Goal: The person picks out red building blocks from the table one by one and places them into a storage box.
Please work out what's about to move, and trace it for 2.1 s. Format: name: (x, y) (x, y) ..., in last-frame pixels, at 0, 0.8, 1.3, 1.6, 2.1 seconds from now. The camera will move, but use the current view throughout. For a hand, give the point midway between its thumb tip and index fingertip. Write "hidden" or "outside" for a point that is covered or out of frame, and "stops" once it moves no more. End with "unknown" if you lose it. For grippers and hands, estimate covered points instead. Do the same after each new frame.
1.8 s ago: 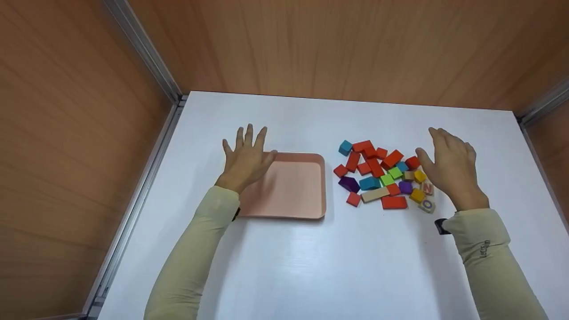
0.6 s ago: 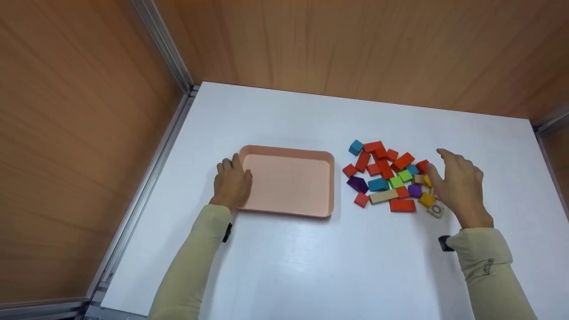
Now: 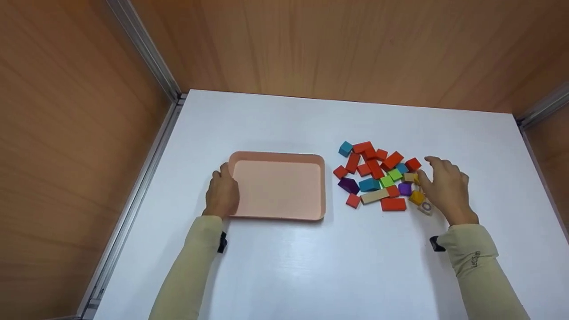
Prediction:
small red cube: (413, 164) (413, 164) (414, 163) (411, 158) (370, 152)
right hand: (418, 167) (412, 166) (413, 166) (410, 160) (369, 153)

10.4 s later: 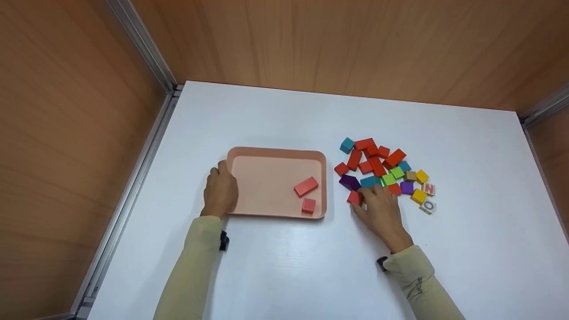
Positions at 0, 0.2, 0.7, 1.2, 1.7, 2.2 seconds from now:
small red cube: (354, 197) (352, 192) (324, 166) (312, 162) (312, 167) (312, 167)
right hand: (350, 198) (348, 194) (320, 169) (309, 163) (308, 167) (316, 161)

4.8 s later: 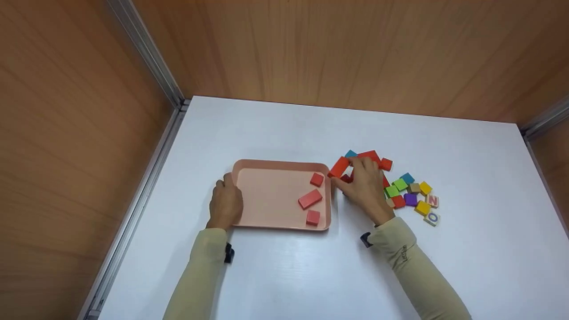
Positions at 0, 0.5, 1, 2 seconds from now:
red rectangular block: (339, 167) (305, 174) (300, 183) (301, 185)
right hand: (337, 169) (303, 176) (297, 183) (328, 166)

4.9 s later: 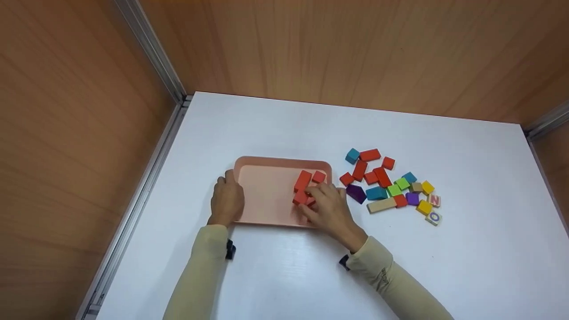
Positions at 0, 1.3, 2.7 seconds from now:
small red cube: (300, 197) (295, 212) (295, 212)
right hand: (297, 200) (302, 197) (342, 180)

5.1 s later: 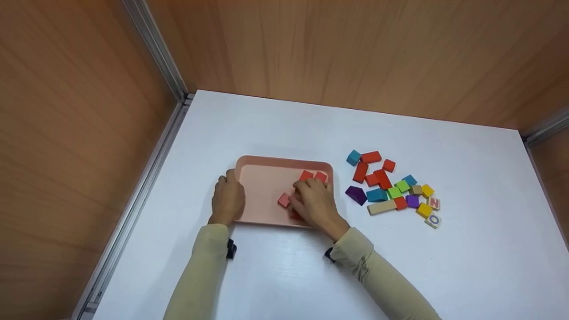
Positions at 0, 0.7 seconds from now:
right hand: (287, 193) (347, 184)

